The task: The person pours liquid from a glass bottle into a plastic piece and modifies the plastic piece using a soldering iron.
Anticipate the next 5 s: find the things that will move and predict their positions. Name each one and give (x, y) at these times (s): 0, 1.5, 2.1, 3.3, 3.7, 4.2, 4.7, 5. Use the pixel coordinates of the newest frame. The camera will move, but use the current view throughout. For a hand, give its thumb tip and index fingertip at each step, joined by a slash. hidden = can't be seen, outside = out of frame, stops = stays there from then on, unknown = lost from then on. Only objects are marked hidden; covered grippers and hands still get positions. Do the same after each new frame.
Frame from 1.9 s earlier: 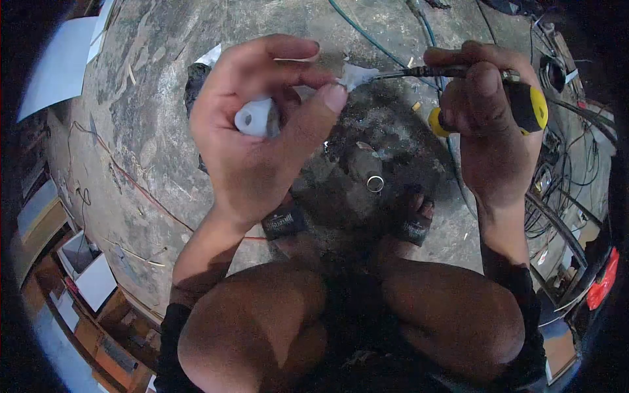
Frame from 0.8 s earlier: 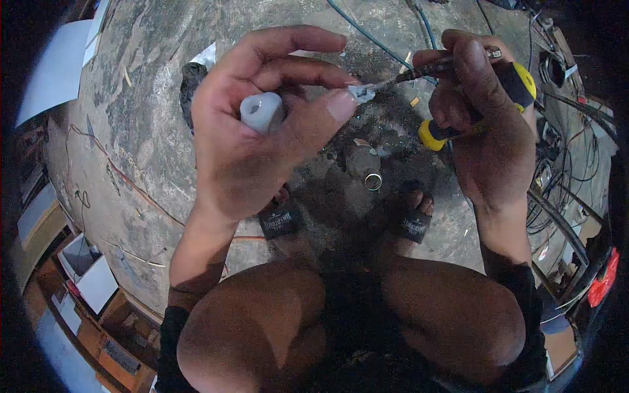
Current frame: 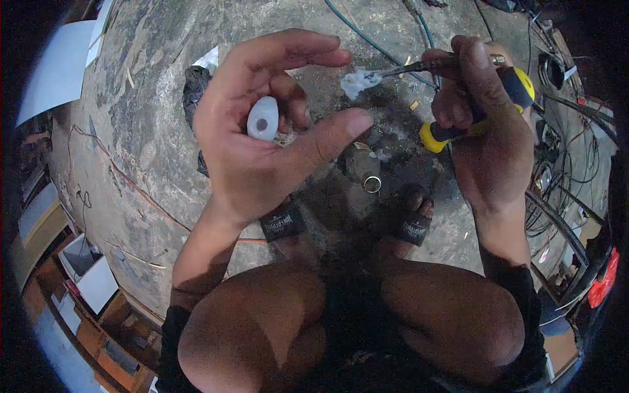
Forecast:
small white plastic bottle: (263, 118) (275, 114) (262, 103) (278, 131) (278, 132) (252, 115) (216, 113) (199, 110)
yellow and black screwdriver: (482, 108) (469, 102) (468, 102) (482, 101) (483, 100) (491, 94) (496, 93) (496, 91)
thin metal soldering iron rod: (440, 63) (419, 69) (410, 63) (437, 59) (440, 60) (447, 54) (452, 54) (455, 53)
small crumpled white plastic scrap: (360, 83) (356, 86) (338, 80) (356, 102) (357, 103) (329, 78) (244, 49) (219, 44)
left hand: (349, 119)/(318, 41) (338, 94)/(335, 56) (316, 78)/(324, 56) (346, 118)/(330, 65) (347, 120)/(330, 68) (320, 95)/(293, 45) (217, 50)/(232, 27) (189, 48)/(206, 26)
right hand: (479, 51)/(453, 44) (437, 44)/(444, 69) (448, 50)/(426, 36) (473, 43)/(461, 52) (477, 45)/(467, 53) (476, 33)/(467, 49) (484, 31)/(474, 51) (481, 32)/(474, 54)

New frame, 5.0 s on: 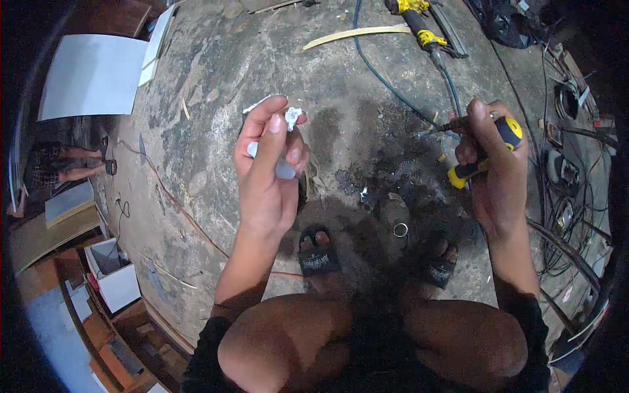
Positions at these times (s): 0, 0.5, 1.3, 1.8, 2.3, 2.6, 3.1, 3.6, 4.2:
small white plastic bottle: (277, 164) (254, 155) (190, 171) (123, 184) (100, 234) (102, 234) (102, 236) (166, 179) (159, 164)
thin metal soldering iron rod: (457, 125) (455, 121) (462, 115) (457, 116) (458, 118) (461, 118) (459, 116) (460, 114) (473, 115)
small crumpled white plastic scrap: (293, 117) (278, 116) (187, 127) (105, 138) (72, 188) (71, 188) (70, 195) (145, 134) (162, 109)
left hand: (273, 118)/(281, 99) (263, 123)/(262, 101) (174, 140)/(178, 101) (96, 157)/(101, 118) (69, 209)/(60, 159) (67, 212)/(61, 160) (65, 214)/(62, 166) (134, 148)/(140, 125) (151, 125)/(145, 113)
right hand: (475, 106)/(472, 122) (483, 100)/(482, 120) (490, 95)/(486, 111) (485, 98)/(484, 114) (486, 96)/(486, 115) (486, 97)/(487, 116) (486, 98)/(487, 116) (486, 94)/(486, 112) (497, 99)/(496, 112)

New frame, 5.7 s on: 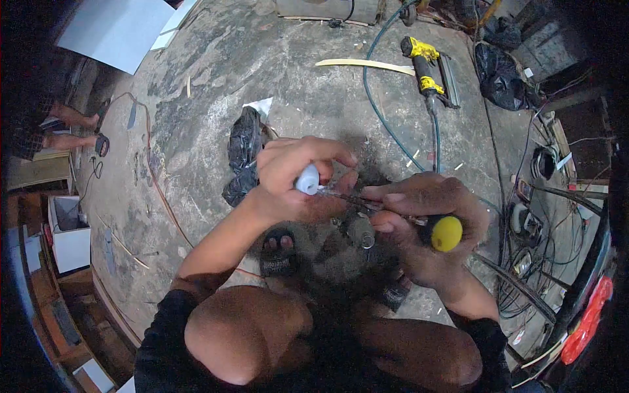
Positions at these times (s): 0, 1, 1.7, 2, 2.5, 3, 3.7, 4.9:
small white plastic bottle: (308, 180) (285, 164) (287, 157) (310, 151) (307, 144) (307, 138) (307, 139) (355, 170)
yellow and black screwdriver: (440, 233) (473, 192) (471, 201) (467, 187) (469, 187) (471, 185) (467, 185) (448, 202)
thin metal soldering iron rod: (369, 204) (423, 167) (413, 178) (421, 164) (426, 168) (426, 167) (421, 166) (395, 181)
left hand: (348, 184)/(350, 160) (322, 161)/(317, 141) (323, 164)/(322, 133) (305, 160)/(320, 137) (306, 151)/(318, 137) (309, 142)/(319, 122) (308, 146)/(318, 128) (352, 180)/(351, 153)
right hand: (369, 225)/(395, 204) (444, 177)/(452, 174) (430, 187)/(444, 179) (436, 166)/(438, 163) (435, 170)/(438, 163) (436, 170)/(440, 162) (433, 168)/(436, 160) (402, 195)/(410, 179)

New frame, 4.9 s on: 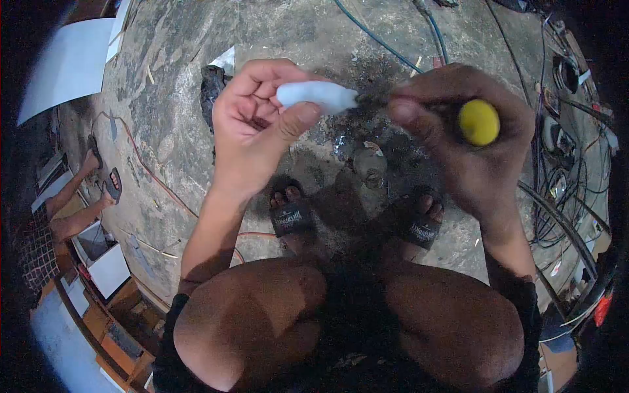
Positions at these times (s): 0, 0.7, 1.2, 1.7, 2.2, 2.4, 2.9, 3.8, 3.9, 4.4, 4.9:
small white plastic bottle: (316, 96) (316, 97) (316, 106) (258, 99) (261, 151) (259, 155) (286, 176) (282, 143) (285, 137) (292, 143) (291, 151)
yellow and black screwdriver: (478, 123) (416, 123) (390, 148) (468, 127) (455, 188) (457, 199) (423, 211) (416, 209) (415, 200) (437, 179) (432, 199)
thin metal soldering iron rod: (378, 97) (363, 108) (353, 123) (400, 105) (373, 144) (372, 148) (370, 174) (361, 171) (359, 163) (375, 143) (363, 166)
left hand: (315, 111)/(303, 74) (312, 105)/(298, 71) (315, 106)/(318, 90) (260, 97)/(259, 85) (316, 141)/(306, 111) (311, 140)/(309, 117) (322, 171)/(326, 160) (274, 126)/(284, 123) (279, 125)/(286, 121) (279, 116)/(292, 121) (273, 108)/(289, 117)
right hand: (395, 118)/(404, 89) (366, 110)/(373, 131) (379, 146)/(370, 127) (417, 127)/(429, 122) (394, 164)/(403, 147) (397, 166)/(405, 148) (402, 195)/(395, 169) (393, 195)/(383, 165) (395, 190)/(386, 159) (398, 163)/(400, 147) (387, 183)/(387, 166)

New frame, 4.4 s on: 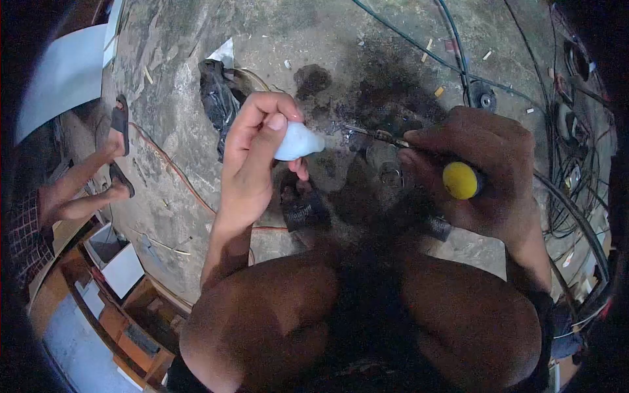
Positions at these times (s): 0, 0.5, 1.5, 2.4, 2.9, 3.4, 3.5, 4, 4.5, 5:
small white plastic bottle: (296, 141) (295, 150) (323, 133) (296, 124) (261, 133) (242, 153) (239, 153) (237, 158) (273, 155) (319, 123)
yellow and black screwdriver: (461, 181) (456, 206) (396, 174) (461, 117) (486, 148) (498, 260) (502, 265) (510, 285) (414, 191) (388, 172)
thin metal soldering iron rod: (390, 140) (378, 167) (347, 147) (357, 119) (367, 105) (336, 194) (338, 198) (334, 215) (333, 160) (339, 131)
left hand: (279, 112)/(294, 116) (271, 104)/(291, 112) (302, 74)/(319, 117) (282, 90)/(283, 120) (224, 92)/(264, 126) (195, 106)/(255, 142) (191, 107)/(253, 142) (176, 107)/(248, 142) (225, 121)/(255, 130) (285, 80)/(314, 112)
right hand: (417, 161)/(420, 144) (405, 185)/(406, 168) (356, 173)/(354, 142) (371, 81)/(390, 89) (399, 128)/(408, 109) (382, 234)/(418, 221) (380, 235)/(416, 228) (368, 262)/(419, 247) (355, 179)/(368, 166) (349, 133)/(345, 151)

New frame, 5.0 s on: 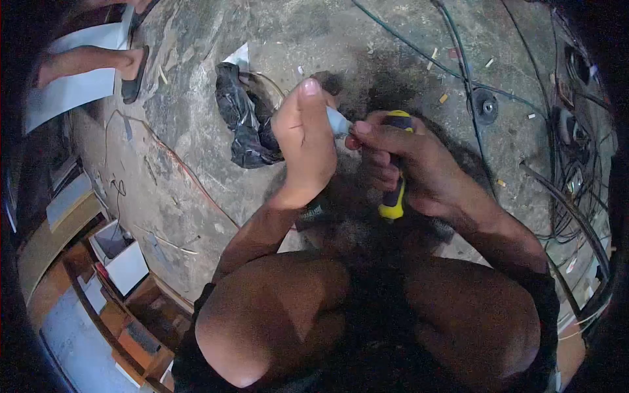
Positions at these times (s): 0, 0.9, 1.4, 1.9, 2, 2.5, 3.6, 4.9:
small white plastic bottle: (334, 122) (319, 101) (252, 100) (219, 167) (225, 174) (242, 153) (210, 159) (220, 159)
yellow and black screwdriver: (395, 165) (388, 157) (450, 130) (473, 135) (473, 136) (465, 165) (455, 208) (464, 197)
thin metal soldering iron rod: (353, 129) (335, 105) (378, 90) (376, 123) (379, 126) (375, 136) stops
left hand: (306, 83)/(330, 113) (285, 60)/(301, 83) (218, 67)/(256, 97) (310, 116)/(245, 126) (310, 116)/(249, 133) (314, 112)/(269, 127) (305, 120)/(244, 125) (304, 121)/(249, 129)
right hand: (361, 130)/(358, 147) (357, 109)/(351, 122) (397, 110)/(411, 117) (397, 157)/(410, 135) (399, 157)/(411, 135) (401, 157)/(412, 141) (408, 160)/(411, 142) (403, 164)/(413, 147)

